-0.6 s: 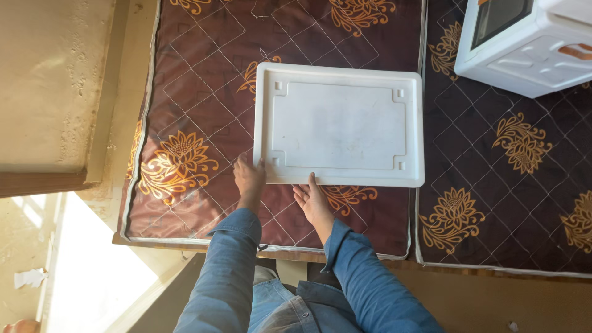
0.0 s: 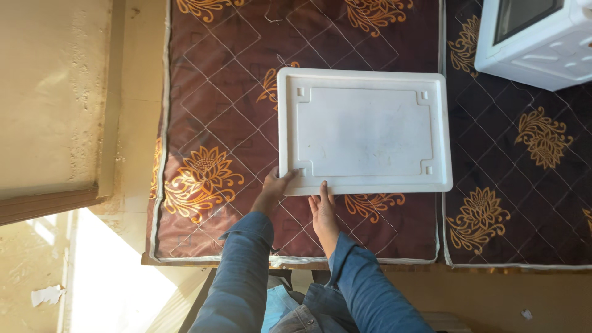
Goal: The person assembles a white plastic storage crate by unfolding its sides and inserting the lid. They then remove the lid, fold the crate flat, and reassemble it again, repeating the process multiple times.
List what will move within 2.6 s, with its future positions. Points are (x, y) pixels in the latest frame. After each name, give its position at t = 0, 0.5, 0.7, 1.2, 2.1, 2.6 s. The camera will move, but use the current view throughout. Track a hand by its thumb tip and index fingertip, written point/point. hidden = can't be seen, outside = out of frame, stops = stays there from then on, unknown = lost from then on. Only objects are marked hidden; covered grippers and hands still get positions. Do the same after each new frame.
folded white plastic crate with lid: (364, 130) (309, 121) (272, 122) (265, 112) (269, 131) (269, 131)
left hand: (295, 171)/(285, 169) (248, 176)/(249, 176) (236, 193)/(235, 191) (275, 190)/(268, 191) (321, 197)/(304, 184) (421, 211)/(413, 193)
right hand: (325, 186)/(323, 184) (282, 182)/(282, 181) (268, 186)/(270, 183) (297, 167)/(294, 168) (374, 189)/(360, 183) (493, 226)/(470, 211)

